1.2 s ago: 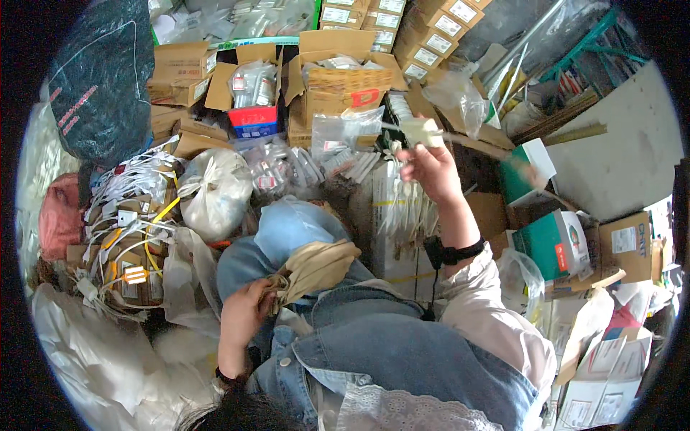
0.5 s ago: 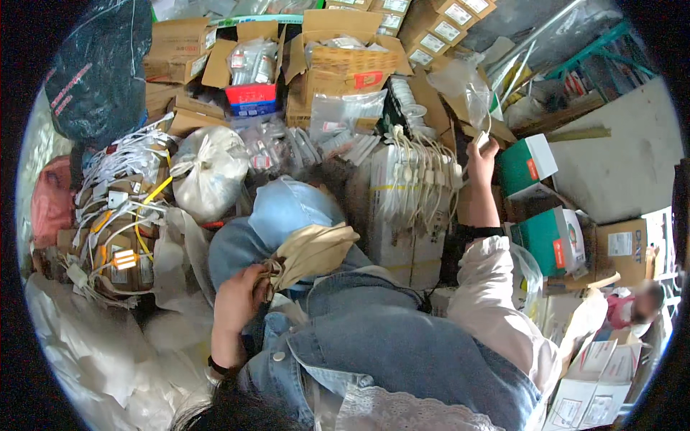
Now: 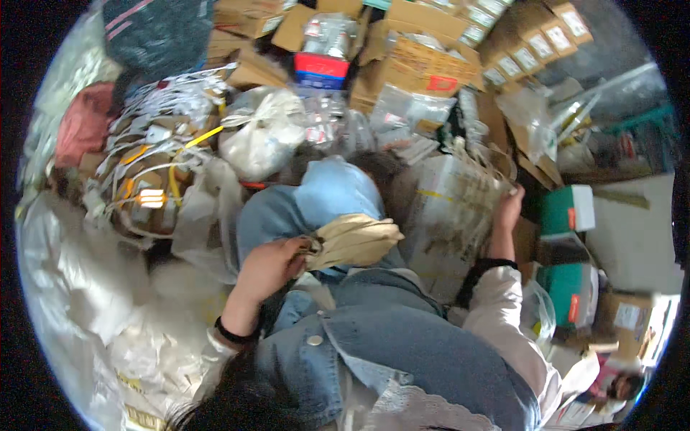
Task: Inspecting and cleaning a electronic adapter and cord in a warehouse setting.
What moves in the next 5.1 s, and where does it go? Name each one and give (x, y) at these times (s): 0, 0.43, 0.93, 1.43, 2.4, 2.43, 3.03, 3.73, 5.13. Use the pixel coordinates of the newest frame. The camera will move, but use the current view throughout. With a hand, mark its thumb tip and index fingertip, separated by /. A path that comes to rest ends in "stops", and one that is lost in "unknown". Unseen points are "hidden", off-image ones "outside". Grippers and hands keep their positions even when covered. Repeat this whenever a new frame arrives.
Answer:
white adapter with cord: (513, 191) (514, 186) (501, 190) (497, 190) (498, 198) (499, 197) (500, 200) (500, 200) hidden
beige cloth: (354, 240) (350, 241) (351, 240) (352, 241) (355, 240) (355, 240) (353, 240) (355, 239) (317, 225)
left hand: (304, 260)/(303, 245) (307, 256)/(306, 245) (306, 257)/(302, 246) (306, 257)/(303, 245) (307, 255)/(306, 244) (307, 255)/(306, 244) (307, 257)/(306, 243) (309, 254)/(306, 243) (251, 226)/(237, 219)
right hand: (512, 190)/(514, 183) (505, 184)/(523, 187) (494, 190)/(513, 191) (488, 191)/(508, 194) (502, 204)/(507, 202) (501, 205)/(507, 203) (502, 207)/(495, 210) (506, 206)/(507, 201) (384, 224)/(373, 203)

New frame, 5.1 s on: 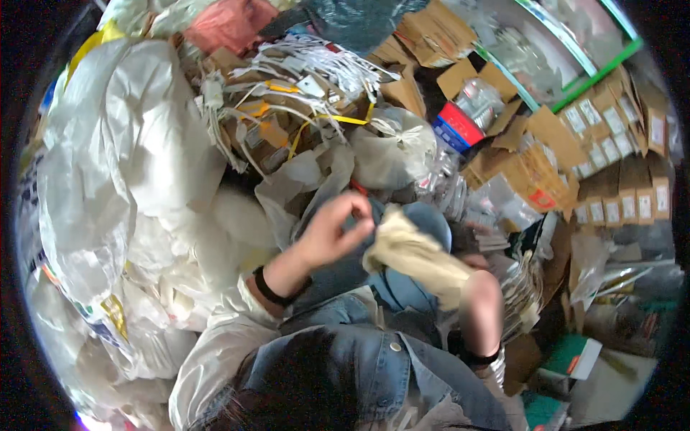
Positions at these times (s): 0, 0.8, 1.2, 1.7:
beige cloth: (418, 259) (501, 266) (500, 264) (493, 264)
left hand: (372, 226)/(363, 213) (253, 152)/(240, 143) (233, 124)/(237, 124) (240, 141)/(222, 134)
right hand: (471, 288)/(468, 267) (542, 257)/(537, 244) (539, 261)/(535, 248) (527, 256)/(535, 240)

